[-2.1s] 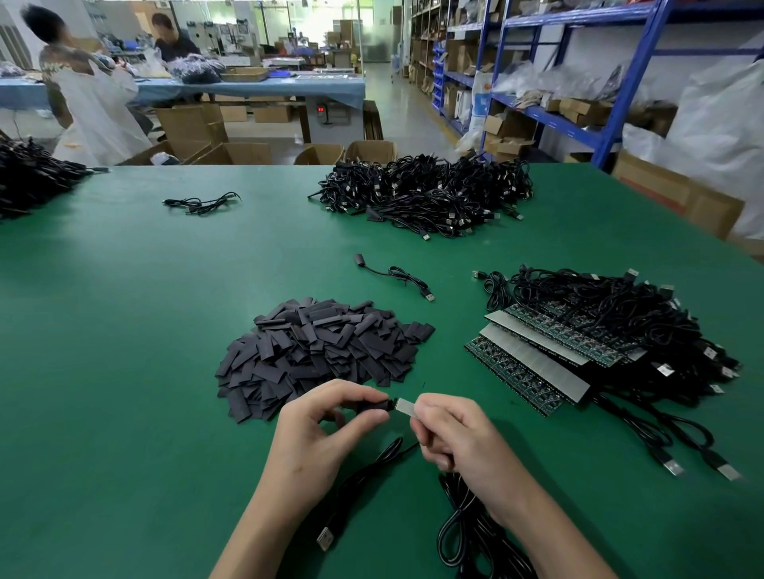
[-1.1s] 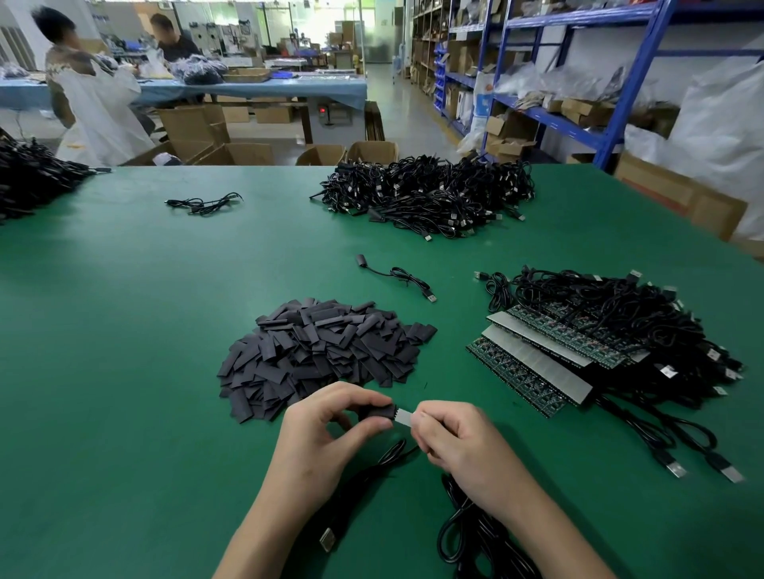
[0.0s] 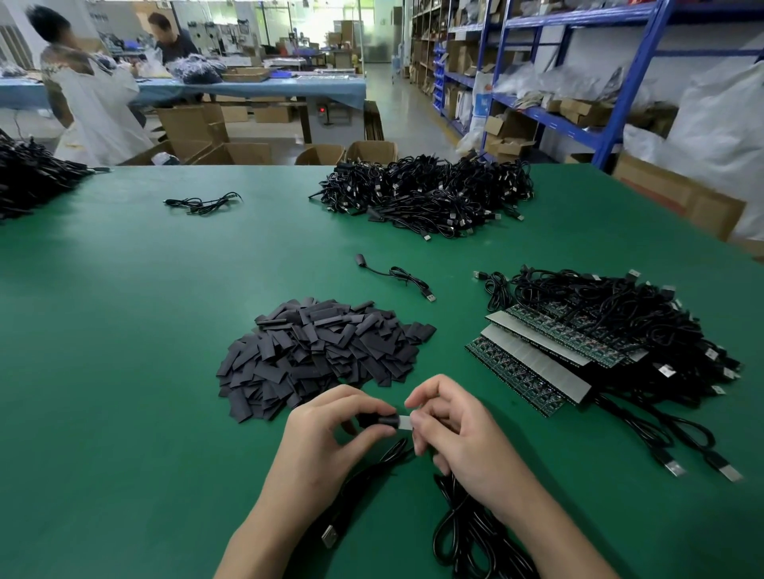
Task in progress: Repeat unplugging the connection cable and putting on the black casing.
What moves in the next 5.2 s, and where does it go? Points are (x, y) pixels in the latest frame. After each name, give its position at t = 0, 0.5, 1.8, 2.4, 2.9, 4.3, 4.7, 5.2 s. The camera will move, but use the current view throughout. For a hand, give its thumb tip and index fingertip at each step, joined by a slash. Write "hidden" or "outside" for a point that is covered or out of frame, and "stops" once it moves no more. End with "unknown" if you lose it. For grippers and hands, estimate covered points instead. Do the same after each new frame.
black USB cable with small circuit board: (463, 513) (463, 514) (459, 502) (458, 500) (461, 505) (473, 450) (475, 451) (477, 441)
flat black casing sleeve: (380, 420) (384, 426) (376, 406) (380, 411) (380, 416) (405, 438) (409, 442) (407, 430)
left hand: (393, 428)/(394, 415) (400, 434)/(400, 420) (387, 414)/(389, 390) (400, 423)/(392, 398) (398, 429)/(393, 408) (416, 447)/(418, 431) (420, 446)/(423, 432) (420, 439)/(420, 416)
right hand: (412, 413)/(408, 410) (407, 418)/(409, 419) (402, 416)/(400, 435) (406, 420)/(416, 446) (405, 423)/(419, 451) (430, 442)/(440, 465) (434, 441)/(432, 463) (439, 429)/(433, 455)

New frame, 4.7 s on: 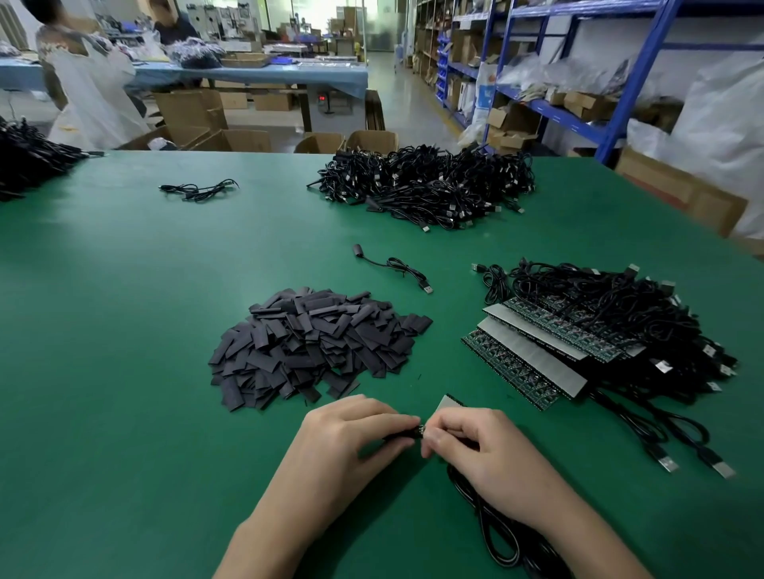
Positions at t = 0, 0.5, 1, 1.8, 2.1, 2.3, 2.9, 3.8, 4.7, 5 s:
black USB cable with small circuit board: (468, 444) (473, 434) (480, 432) (477, 434) (475, 433) (476, 430) (475, 433) (480, 424) (472, 432) (473, 431)
flat black casing sleeve: (402, 433) (400, 422) (396, 416) (393, 417) (393, 421) (396, 417) (397, 413) (409, 390) (400, 394) (377, 378)
left hand: (413, 438)/(416, 424) (413, 430)/(414, 408) (407, 424)/(408, 409) (408, 421)/(411, 410) (407, 425)/(413, 410) (407, 421)/(414, 411) (408, 418)/(416, 399) (390, 399)/(394, 377) (383, 395)/(383, 384) (358, 379)/(357, 369)
right hand: (427, 433)/(424, 455) (432, 421)/(426, 447) (431, 424)/(429, 426) (428, 423)/(429, 426) (425, 423)/(427, 424) (428, 420)/(430, 422) (427, 425)/(425, 408) (434, 411)/(438, 420) (427, 426)/(427, 408) (439, 422)/(437, 418)

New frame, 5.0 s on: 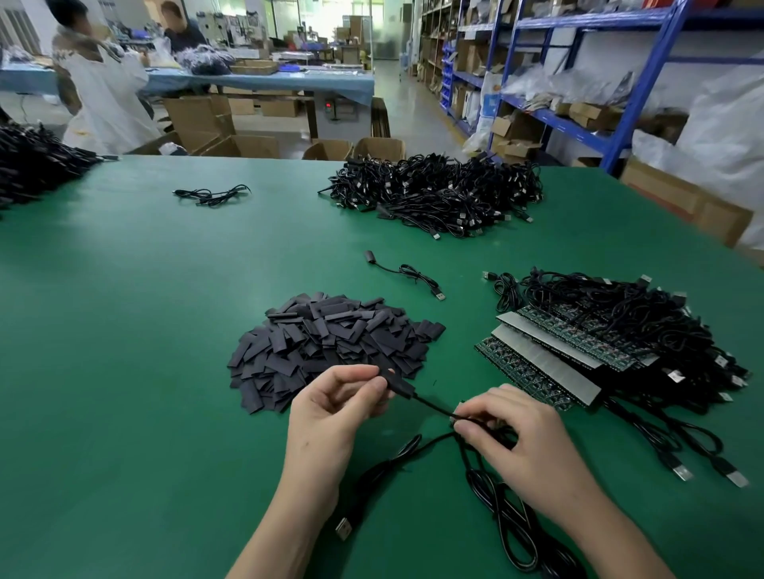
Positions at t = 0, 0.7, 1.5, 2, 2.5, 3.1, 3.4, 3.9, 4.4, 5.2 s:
black USB cable with small circuit board: (501, 436) (432, 275) stops
flat black casing sleeve: (398, 383) (397, 256) stops
black USB cable with small circuit board: (525, 525) (525, 525) (508, 510) (484, 487) (515, 499) (519, 492) (532, 498) (455, 481) hidden hidden
black USB cable with small circuit board: (506, 519) (506, 519) (484, 504) (465, 500) (494, 491) (442, 482) (448, 471) (447, 503) (454, 507) (457, 508)
black USB cable with small circuit board: (377, 476) (377, 476) (414, 479) (446, 482) (439, 505) (399, 488) (416, 499) (380, 535) (382, 541) (389, 541)
left hand: (379, 384)/(377, 374) (368, 369)/(384, 380) (429, 434)/(434, 414) (463, 456)/(473, 425) (473, 461)/(444, 400) (425, 398)/(444, 394) (430, 408)/(445, 413) (414, 394)/(397, 432) (410, 393)/(403, 436) (413, 393)/(407, 439)
right hand: (456, 427)/(455, 423) (423, 267)/(427, 256) (458, 411)/(471, 387) (471, 376)/(458, 344) (458, 383)/(457, 357) (471, 376)/(472, 344) (476, 396)/(470, 372) (413, 426)/(422, 434) (414, 422)/(415, 447) (413, 421)/(416, 445)

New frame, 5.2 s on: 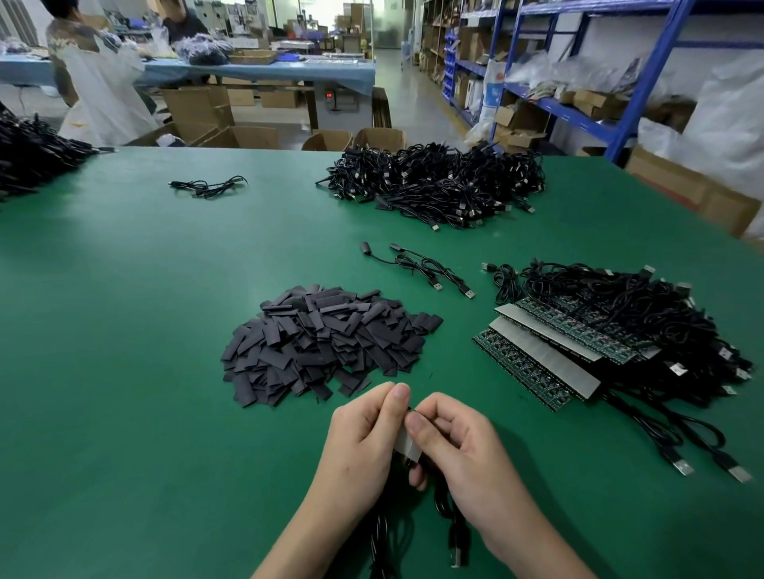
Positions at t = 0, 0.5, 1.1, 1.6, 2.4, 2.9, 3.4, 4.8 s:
black USB cable with small circuit board: hidden (482, 468) (512, 506) (483, 426) (482, 420) (468, 421) (464, 431) (461, 476)
black USB cable with small circuit board: (449, 501) (463, 488) (470, 495) stops
flat black casing sleeve: hidden hidden hidden hidden (403, 389) (393, 399) (399, 414) (393, 422)
left hand: (406, 386)/(400, 432) (391, 379)/(366, 428) (367, 382)/(373, 368) (392, 333)/(397, 310) (409, 400)/(409, 380) (401, 407)/(401, 388) (405, 415)/(406, 399) (409, 415)/(405, 417)
right hand: (405, 414)/(408, 438) (442, 414)/(428, 380) (453, 400)/(445, 387) (442, 401)/(433, 394) (446, 398)/(434, 392) (436, 408)/(418, 396) (426, 420)/(420, 393) (422, 425)/(420, 416)

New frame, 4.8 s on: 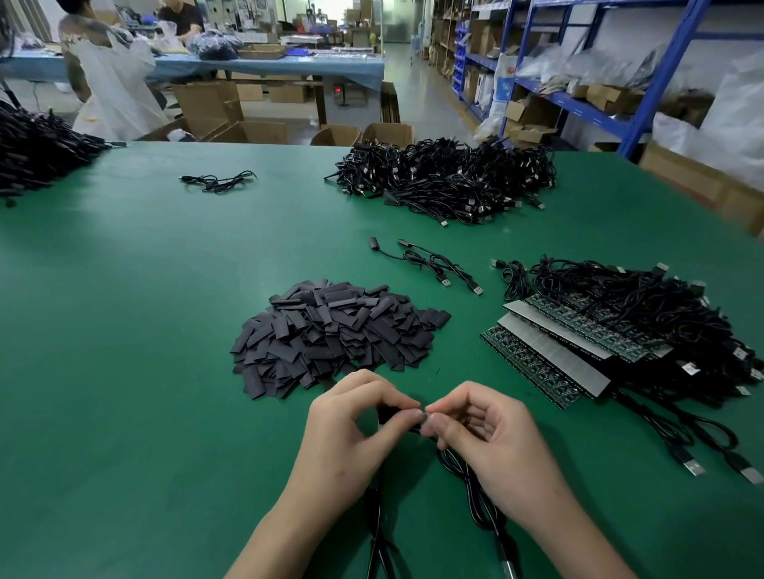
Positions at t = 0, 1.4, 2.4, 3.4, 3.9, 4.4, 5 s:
black USB cable with small circuit board: (468, 472) (479, 475) (484, 475) (470, 450) (438, 266) (403, 261) (403, 261)
black USB cable with small circuit board: (480, 499) (480, 499) (480, 499) (480, 499) (480, 499) (476, 491) (459, 523)
black USB cable with small circuit board: (376, 521) (376, 521) (376, 521) (376, 521) (376, 521) (385, 525) (389, 536)
flat black casing sleeve: (400, 417) (415, 393) (413, 386) (426, 382) (414, 252) (377, 237) (377, 237)
left hand: (417, 410)/(412, 412) (408, 401)/(401, 373) (394, 375)/(397, 359) (398, 379)/(399, 359) (401, 407)/(377, 401) (396, 415)/(384, 406) (407, 381)/(401, 428)
right hand: (429, 420)/(427, 412) (440, 403)/(435, 413) (431, 415)/(436, 399) (431, 406)/(422, 422) (429, 251)/(427, 264) (407, 361)/(403, 384) (403, 411)/(413, 438)

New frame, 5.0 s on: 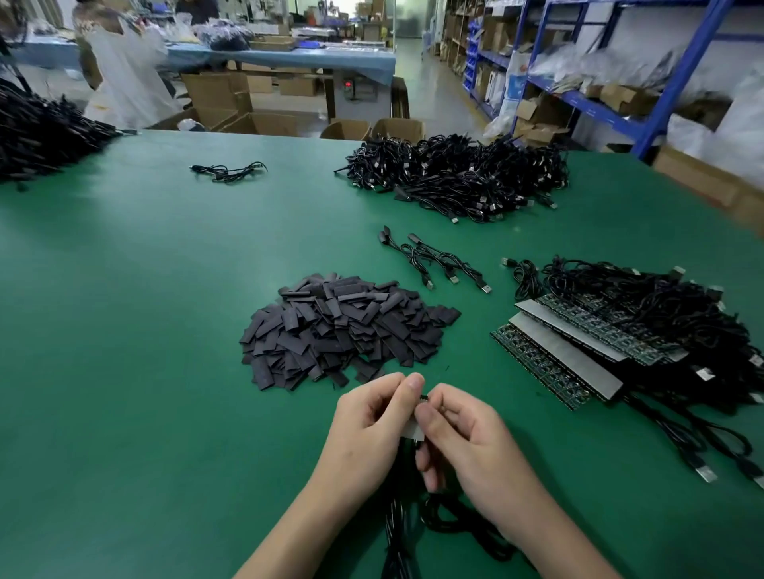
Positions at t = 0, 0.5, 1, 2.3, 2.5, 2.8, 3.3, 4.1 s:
black USB cable with small circuit board: (466, 521) (465, 527) (452, 518) (510, 498) (500, 496) (510, 510) (507, 497) (512, 501)
black USB cable with small circuit board: (398, 531) (398, 530) (397, 525) (388, 510) stops
left hand: (419, 376)/(411, 423) (417, 378)/(412, 425) (415, 373)/(420, 422) (375, 360)/(363, 390) (402, 355)/(392, 371) (442, 327)/(421, 317) (432, 331)/(430, 328) (445, 339)/(440, 323)
right hand: (415, 406)/(424, 434) (423, 396)/(419, 436) (420, 401)/(423, 436) (473, 363)/(465, 408) (451, 378)/(449, 414) (446, 389)/(434, 407) (466, 371)/(449, 384) (478, 367)/(462, 382)

